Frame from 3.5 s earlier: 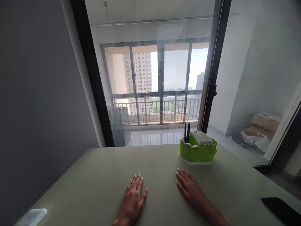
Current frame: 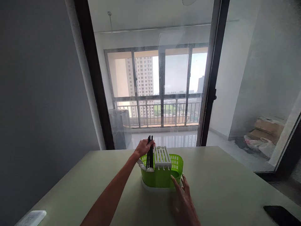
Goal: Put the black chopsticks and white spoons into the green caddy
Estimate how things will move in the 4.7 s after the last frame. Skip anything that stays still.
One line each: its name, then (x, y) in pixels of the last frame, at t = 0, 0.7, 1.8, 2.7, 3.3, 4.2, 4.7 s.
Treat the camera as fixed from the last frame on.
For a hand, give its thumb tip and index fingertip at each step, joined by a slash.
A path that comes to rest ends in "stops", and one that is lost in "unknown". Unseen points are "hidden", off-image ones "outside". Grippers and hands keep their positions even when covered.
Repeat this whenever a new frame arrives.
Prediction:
bunch of black chopsticks: (150, 154) (93, 183) (89, 210) stops
bunch of white spoons: (144, 166) (144, 166) (144, 166) (150, 166) (148, 160) (121, 159) (116, 195)
left hand: (156, 140)/(154, 146) (96, 154)/(98, 155) (112, 167)/(113, 163) (154, 169)/(152, 166) (145, 147)/(144, 148) (121, 144)/(119, 152) (125, 175)/(117, 183)

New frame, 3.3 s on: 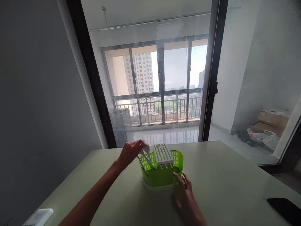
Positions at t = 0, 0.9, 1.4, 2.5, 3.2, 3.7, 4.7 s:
green utensil caddy: (162, 169) (162, 169) (162, 169) (162, 169) (156, 164) (122, 156) (121, 155)
bunch of white spoons: (147, 158) (121, 158) (118, 192) (117, 201) stops
left hand: (145, 145)/(144, 146) (122, 143)/(120, 151) (127, 172)/(119, 181) (134, 170)/(134, 168) (164, 159)/(164, 148) (122, 148)/(124, 141) (179, 197)/(176, 202)
right hand: (178, 195)/(174, 174) (177, 195)/(174, 174) (179, 195)/(175, 175) (178, 195)/(175, 175) (180, 192)/(181, 172) (178, 195)/(178, 175) (179, 199)/(172, 185)

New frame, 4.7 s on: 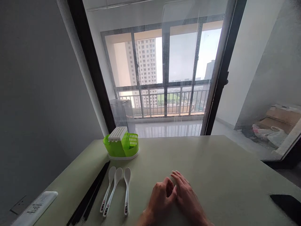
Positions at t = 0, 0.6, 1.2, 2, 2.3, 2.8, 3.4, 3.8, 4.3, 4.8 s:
left hand: (177, 188)/(174, 192) (176, 189)/(175, 193) (176, 188)/(175, 193) (175, 189)/(174, 193) (176, 189)/(174, 193) (176, 192)/(175, 195) (176, 193)/(175, 195) (176, 194)/(175, 196) (174, 202)/(173, 207) (134, 202)/(136, 206)

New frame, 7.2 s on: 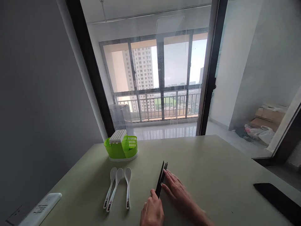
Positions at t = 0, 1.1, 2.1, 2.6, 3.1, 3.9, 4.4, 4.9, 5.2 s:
green utensil caddy: (121, 148) (121, 148) (121, 148) (121, 148) (121, 148) (121, 147) (142, 146) (163, 147) (166, 148)
bunch of white spoons: (118, 186) (119, 183) (123, 184) (165, 179) (176, 180) (180, 190) stops
left hand: (160, 199)/(159, 194) (131, 187)/(120, 180) (123, 186)/(124, 184) (165, 184)/(165, 178) (180, 201)/(176, 182) (126, 137)/(121, 132) (147, 137)/(144, 133) (174, 136)/(168, 134) (173, 137)/(169, 134)
right hand: (164, 185)/(163, 170) (162, 188)/(161, 174) (163, 188)/(161, 174) (174, 171)/(172, 162) (178, 173)/(174, 166) (176, 173)/(174, 165) (184, 167)/(181, 163) stops

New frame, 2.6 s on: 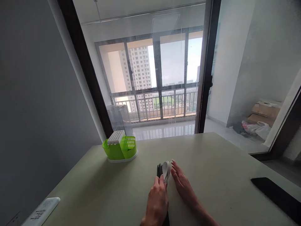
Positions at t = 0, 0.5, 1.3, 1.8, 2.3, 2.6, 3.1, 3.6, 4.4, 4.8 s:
green utensil caddy: (119, 148) (119, 148) (120, 148) (141, 147) (162, 146) (164, 147) stops
bunch of white spoons: (164, 179) (175, 179) (179, 190) stops
left hand: (164, 184)/(165, 177) (180, 200)/(176, 181) (124, 138)/(119, 133) (145, 137)/(142, 133) (172, 135)/(166, 133) (171, 137)/(167, 133) (139, 155)/(141, 153) (140, 164)/(144, 165) (147, 173)/(149, 171) (148, 173)/(149, 172)
right hand: (172, 170)/(171, 161) (177, 172)/(173, 165) (175, 172)/(173, 164) (183, 165)/(180, 162) (183, 164)/(181, 162) (181, 165)/(181, 162) (182, 165)/(182, 162) (184, 166)/(184, 164) (189, 166)/(188, 165) (189, 166)/(189, 165)

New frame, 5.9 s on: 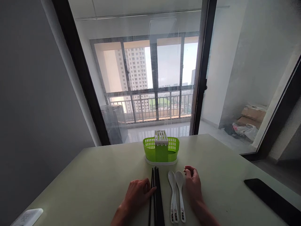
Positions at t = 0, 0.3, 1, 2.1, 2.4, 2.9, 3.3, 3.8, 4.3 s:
pair of black chopsticks: (151, 195) (150, 196) (130, 183) (144, 172) (145, 175) (144, 174) (146, 167) (151, 135) (153, 140)
left hand: (154, 188)/(149, 192) (150, 189)/(148, 189) (136, 178)/(138, 178) (145, 171)/(146, 172) (148, 174)/(149, 175) (148, 183)/(150, 182) (148, 186)/(150, 183) (150, 188)/(148, 180) (150, 188)/(150, 182)
right hand: (187, 170)/(186, 168) (186, 169)/(186, 168) (186, 170)/(186, 168) (166, 167)/(164, 165) (141, 162)/(140, 164) (140, 159)/(143, 164) (139, 151)/(146, 155) (150, 119)/(155, 123) (149, 127)/(153, 129)

